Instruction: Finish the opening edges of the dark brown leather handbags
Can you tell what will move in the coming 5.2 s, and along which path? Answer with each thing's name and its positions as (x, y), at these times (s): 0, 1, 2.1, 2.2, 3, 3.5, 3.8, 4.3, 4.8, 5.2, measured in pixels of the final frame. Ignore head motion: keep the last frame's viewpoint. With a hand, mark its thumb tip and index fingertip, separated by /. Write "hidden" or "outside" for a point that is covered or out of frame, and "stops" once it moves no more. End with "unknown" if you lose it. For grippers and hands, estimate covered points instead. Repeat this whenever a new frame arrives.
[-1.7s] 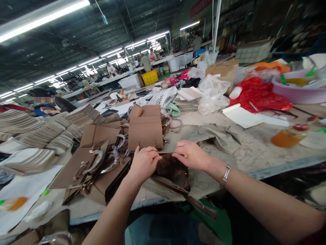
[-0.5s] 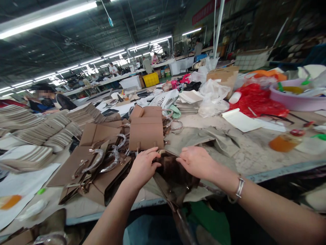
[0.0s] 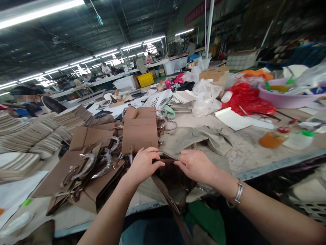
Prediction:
dark brown leather handbag: (173, 182) (174, 183) (176, 184) (175, 184) (178, 186) (179, 190) (182, 185) (183, 186) (184, 184) (180, 186)
left hand: (164, 163)/(161, 164) (163, 156)/(159, 162) (161, 167)/(162, 166) (162, 163)/(161, 167) (168, 156)/(167, 161) (170, 156)/(168, 160) (170, 174)/(163, 149) (164, 165)/(169, 158) (164, 163)/(167, 156) (164, 165)/(165, 162)
right hand: (177, 162)/(182, 165) (172, 167)/(181, 164) (173, 160)/(178, 163) (174, 161)/(180, 164) (178, 162)/(186, 169) (173, 163)/(179, 163) (177, 156)/(182, 161) (178, 158)/(182, 160) (174, 156)/(176, 157) (175, 154)/(179, 158)

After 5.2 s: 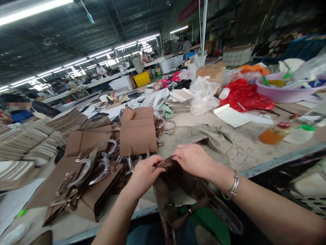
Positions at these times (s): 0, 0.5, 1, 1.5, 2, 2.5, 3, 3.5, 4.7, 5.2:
dark brown leather handbag: (181, 191) (183, 190) (184, 192) (185, 193) (187, 192) (186, 191) (183, 192) (187, 193) (159, 197) (172, 194)
left hand: (163, 169)/(164, 165) (161, 168)/(159, 167) (165, 168)/(164, 164) (165, 165)/(166, 164) (165, 163)/(166, 164) (166, 163)/(167, 163) (164, 164)/(168, 163) (166, 162)/(168, 158) (132, 183)/(133, 175) (133, 183)/(136, 175)
right hand: (174, 157)/(179, 161) (174, 162)/(172, 153) (171, 161)/(172, 163) (173, 160)/(175, 164) (175, 159)/(174, 155) (174, 159)/(171, 161) (172, 160)/(170, 162) (172, 161)/(168, 159) (199, 208)/(181, 221) (190, 230)/(178, 187)

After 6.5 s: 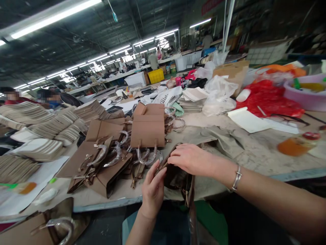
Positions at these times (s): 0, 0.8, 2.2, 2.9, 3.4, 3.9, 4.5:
dark brown leather handbag: (178, 178) (181, 179) (182, 180) (180, 179) (180, 175) (182, 170) (183, 170)
left hand: (161, 177)/(166, 170) (166, 174)/(169, 167) (168, 172)/(170, 170) (166, 171)/(163, 160) (164, 169)/(156, 155) stops
right hand: (176, 163)/(172, 165) (180, 165)/(178, 167) (178, 161)/(178, 164) (177, 160)/(180, 163) (175, 159)/(180, 157) (181, 152)/(185, 152) (180, 149)/(185, 150)

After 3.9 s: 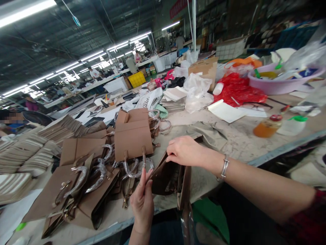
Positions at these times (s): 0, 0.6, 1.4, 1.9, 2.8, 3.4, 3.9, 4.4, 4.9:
left hand: (151, 182)/(143, 169) (152, 181)/(141, 169) (153, 178)/(148, 167) (158, 169)/(159, 169) (159, 162)/(160, 157) (162, 161)/(163, 165) (164, 153)/(168, 150) (167, 151)/(166, 146) (166, 150)/(164, 153)
right hand: (167, 159)/(172, 157) (166, 155)/(171, 155) (167, 154)/(170, 154) (168, 152)/(171, 153) (171, 149)/(173, 150) (169, 147)/(169, 144) (168, 148)/(169, 145) (195, 159)/(191, 150) (208, 173)/(203, 165)

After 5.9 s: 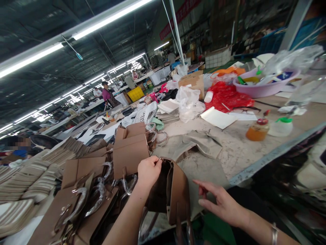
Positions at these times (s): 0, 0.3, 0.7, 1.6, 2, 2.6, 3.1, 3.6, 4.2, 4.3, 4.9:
dark brown leather handbag: (170, 189) (169, 187) (166, 204) (167, 201) (165, 203) (165, 203) (166, 200) (167, 197) (167, 195) (167, 195) (164, 196)
left hand: (160, 160)/(159, 166) (160, 160)/(159, 166) (140, 190)/(140, 177) (160, 180)/(158, 182) (160, 189)/(159, 192) (163, 190)/(161, 193) (164, 190)/(163, 192) (160, 183)/(158, 187) (155, 176)/(154, 182) stops
right hand: (202, 201)/(193, 182) outside/(181, 201) (207, 189)/(184, 183) (174, 181)/(170, 173) (179, 175)/(168, 175) (180, 180)/(173, 182) (180, 176)/(172, 178) (179, 172)/(171, 170) (172, 171)/(168, 160) (171, 171)/(167, 164) (166, 176)/(165, 171)

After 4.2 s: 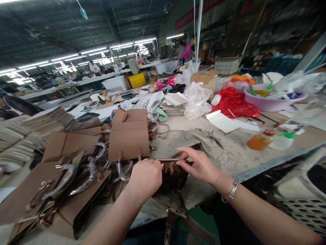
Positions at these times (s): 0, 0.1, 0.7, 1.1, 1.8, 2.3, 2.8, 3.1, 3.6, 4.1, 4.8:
dark brown leather handbag: (172, 185) (172, 185) (168, 186) (168, 185) (168, 184) (168, 182) (175, 184) (185, 189) (189, 188) (190, 186) (184, 191)
left hand: (161, 165)/(157, 170) (161, 164)/(156, 170) (158, 164)/(155, 169) (158, 164)/(155, 168) (157, 160)/(154, 166) (156, 160)/(154, 165) (169, 164)/(162, 170) (179, 165)/(173, 169) (183, 163)/(179, 166) (183, 161)/(179, 165) (180, 172)/(176, 175)
right hand: (179, 163)/(177, 151) (179, 162)/(175, 154) (174, 167)/(171, 161) (171, 170)/(168, 160) (170, 159)/(177, 164) (163, 162)/(165, 157) (176, 164)/(185, 169) (191, 167)/(199, 174) (196, 168)/(203, 173) (197, 172)/(198, 169) (191, 165)/(198, 170)

